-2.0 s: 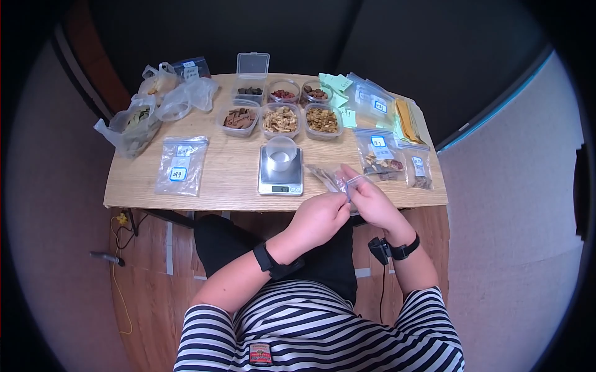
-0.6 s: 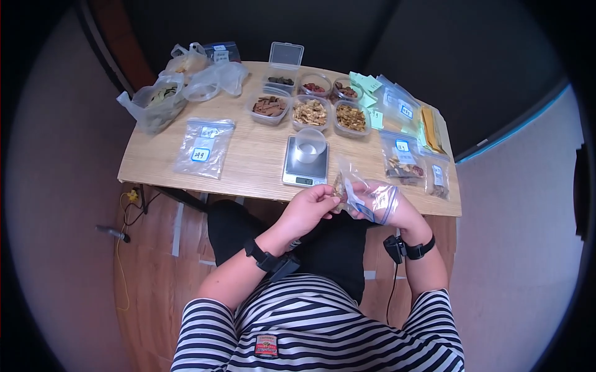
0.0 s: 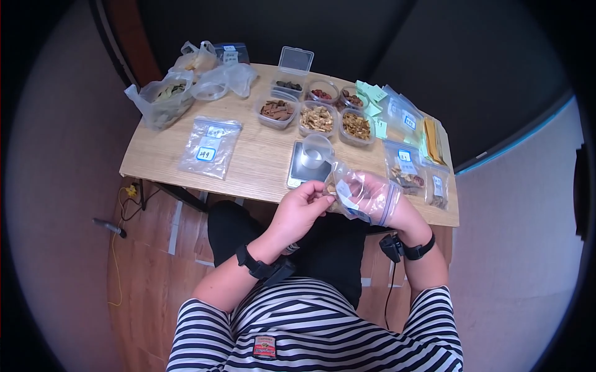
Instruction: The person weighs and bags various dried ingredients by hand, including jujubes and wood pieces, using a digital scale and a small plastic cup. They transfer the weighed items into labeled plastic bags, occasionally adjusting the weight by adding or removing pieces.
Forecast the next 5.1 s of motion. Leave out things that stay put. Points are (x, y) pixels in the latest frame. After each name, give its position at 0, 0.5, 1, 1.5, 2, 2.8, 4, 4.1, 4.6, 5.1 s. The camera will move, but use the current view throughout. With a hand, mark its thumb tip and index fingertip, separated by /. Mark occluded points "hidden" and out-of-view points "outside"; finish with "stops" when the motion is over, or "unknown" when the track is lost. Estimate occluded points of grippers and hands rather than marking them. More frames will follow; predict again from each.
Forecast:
clear zip bag labeled 15g: (363, 194) (335, 162) (258, 122) (258, 122) (270, 122) (302, 120) (315, 130) (313, 130) (285, 141) (287, 139)
small bunch of tan dried root slices: (332, 190) (300, 178) (245, 151) (245, 154) (252, 151) (281, 154) (285, 155) (283, 155) (274, 173) (269, 168)
left hand: (332, 197)/(332, 193) (291, 178)/(295, 173) (241, 149)/(243, 139) (238, 150)/(240, 139) (246, 148)/(249, 136) (257, 139)/(266, 136) (268, 159)/(270, 158) (264, 156)/(266, 155) (259, 157)/(272, 156) (255, 152)/(259, 151)
right hand: (341, 197)/(340, 190) (346, 171)/(336, 155) (341, 100)/(341, 103) (328, 79)/(331, 80) (314, 130)/(311, 123) (345, 145)/(343, 149) (354, 146)/(342, 144) (352, 147)/(341, 146) (326, 165)/(320, 164) (328, 169)/(322, 166)

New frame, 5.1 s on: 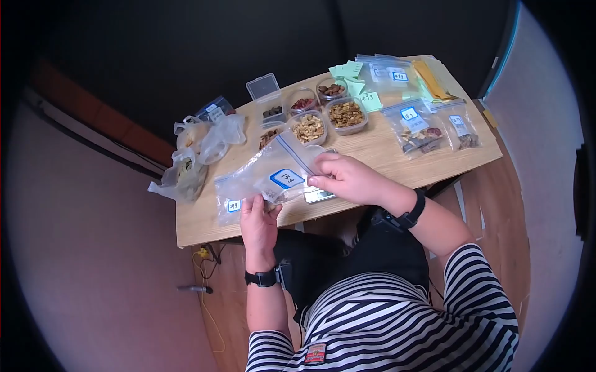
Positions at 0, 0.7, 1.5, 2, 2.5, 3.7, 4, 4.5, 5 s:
clear zip bag labeled 15g: (270, 173) (258, 150) (271, 113) (282, 112) (287, 110) (293, 105) (296, 105) stops
small bunch of tan dried root slices: (267, 204) (256, 185) hidden hidden hidden hidden hidden hidden hidden
left hand: (254, 194)/(258, 191) (241, 176)/(247, 173) (254, 126)/(258, 126) (263, 120)/(266, 122) (268, 114)/(270, 118) (273, 113)/(274, 112) (284, 118)/(286, 118) (293, 122)/(294, 124) (294, 118)/(292, 122)
right hand: (312, 182)/(311, 179) (347, 154)/(342, 151) (355, 161)/(357, 163) stops

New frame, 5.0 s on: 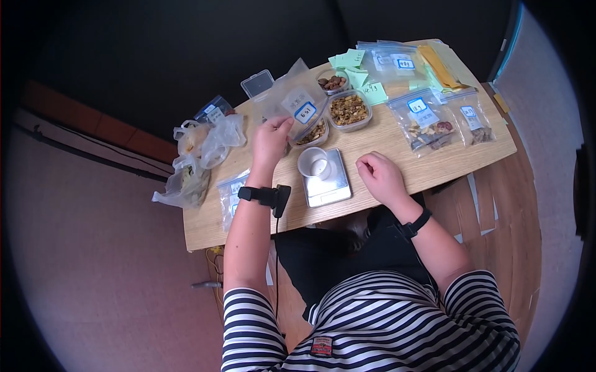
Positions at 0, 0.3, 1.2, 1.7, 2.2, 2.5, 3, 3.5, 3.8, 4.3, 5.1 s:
clear zip bag labeled 15g: (294, 102) (301, 107) (269, 99) (239, 160) (307, 209) (308, 242) (313, 255) (307, 253) (309, 247) (268, 229) (236, 201)
left hand: (291, 119)/(290, 122) (290, 119)/(288, 122) (274, 118)/(279, 116) (255, 185)/(264, 175) (285, 238)/(296, 220) (281, 244)/(264, 224) (302, 250)/(305, 246) (282, 244)/(292, 239) (282, 242)/(291, 238) (242, 233)/(249, 230) (215, 194)/(204, 190)
right hand: (360, 164)/(361, 164) (359, 164)/(361, 165) (360, 164)/(361, 164) (361, 170)/(360, 170) (343, 221)/(343, 221) (346, 240)/(346, 236) (342, 247)/(343, 241) (341, 239)/(343, 235) (344, 229)/(348, 229) (368, 173)/(366, 180) (367, 168)/(371, 172)

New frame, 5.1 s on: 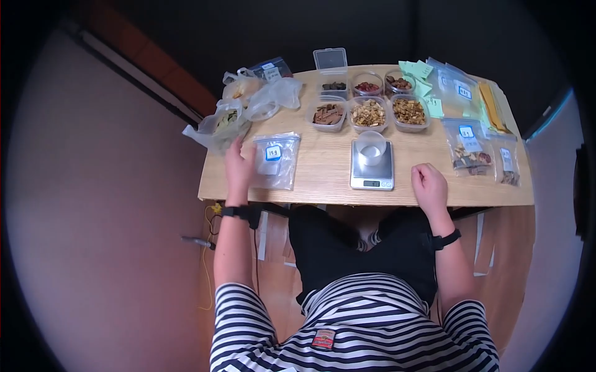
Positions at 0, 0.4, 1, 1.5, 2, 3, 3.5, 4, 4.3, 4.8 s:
clear zip bag labeled 18g: (468, 144) (468, 144) (468, 144) (468, 144) (468, 144) (471, 139) (435, 166) (398, 196) (399, 207) (395, 216)
dried red jujube: (484, 158) (484, 158) (484, 158) (484, 158) hidden hidden (438, 197) hidden hidden hidden
left hand: (255, 146)/(242, 139) (297, 174)/(277, 151) (301, 168)/(290, 156) (328, 164)/(326, 173) (333, 166)/(329, 174) (332, 165)/(328, 173) (372, 185)/(370, 170) (368, 189)/(374, 196) (379, 200)/(380, 205) (385, 210)/(382, 212)
right hand: (415, 169)/(416, 173) (415, 169)/(417, 173) (415, 170)/(416, 174) (413, 170)/(414, 175) (461, 146)/(457, 149) (482, 138)/(484, 141) (449, 172)/(452, 170) (427, 207)/(430, 187) (415, 208)/(423, 189) (401, 215)/(410, 203)

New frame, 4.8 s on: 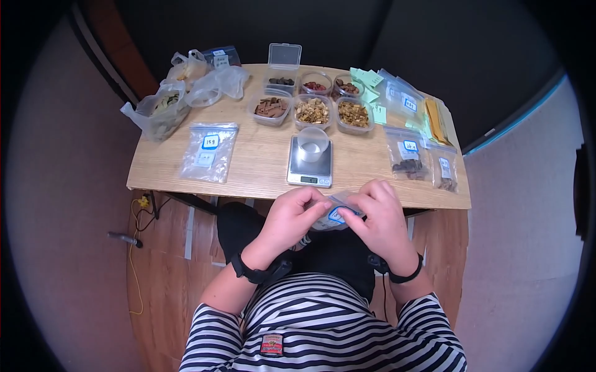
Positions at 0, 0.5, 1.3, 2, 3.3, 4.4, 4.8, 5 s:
clear zip bag labeled 18g: (336, 212) (349, 201) (346, 184) (351, 188) (340, 195) (333, 197) stops
left hand: (328, 205)/(324, 207) (295, 191)/(304, 182) (322, 221)/(329, 203) (322, 216)/(326, 195) (322, 206)/(323, 204) (320, 207)/(315, 201) (323, 209)/(317, 201) (323, 211)/(319, 198)
right hand: (346, 210)/(355, 198) (371, 190)/(358, 188) (377, 169)/(365, 153) (365, 185)/(345, 168) (355, 192)/(332, 193) (346, 190)/(329, 192) (337, 198)/(322, 201) (330, 201)/(317, 204)

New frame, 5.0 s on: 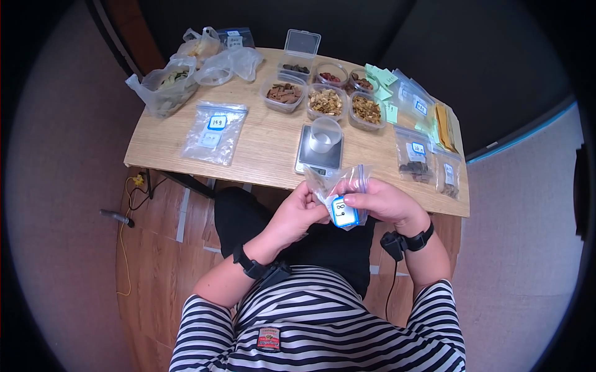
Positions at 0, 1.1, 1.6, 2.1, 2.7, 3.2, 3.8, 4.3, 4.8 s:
clear zip bag labeled 18g: (340, 193) (299, 159) (275, 140) (276, 141) (269, 155) (286, 136) (303, 119) (306, 111) (302, 99)
left hand: (332, 204)/(329, 190) (261, 150)/(281, 148) (236, 134)/(261, 126) (237, 135)/(262, 128) (228, 131)/(258, 125) (235, 124)/(261, 119) (243, 110)/(263, 108) (258, 113)/(284, 111) (255, 101)/(273, 101)
right hand: (344, 195)/(329, 197) (330, 144)/(330, 148) (341, 67)/(335, 73) (341, 53)/(338, 57) (312, 169)/(314, 150) (328, 155)/(330, 151) (347, 133)/(337, 137) (347, 117)/(336, 122) (364, 118)/(359, 113)

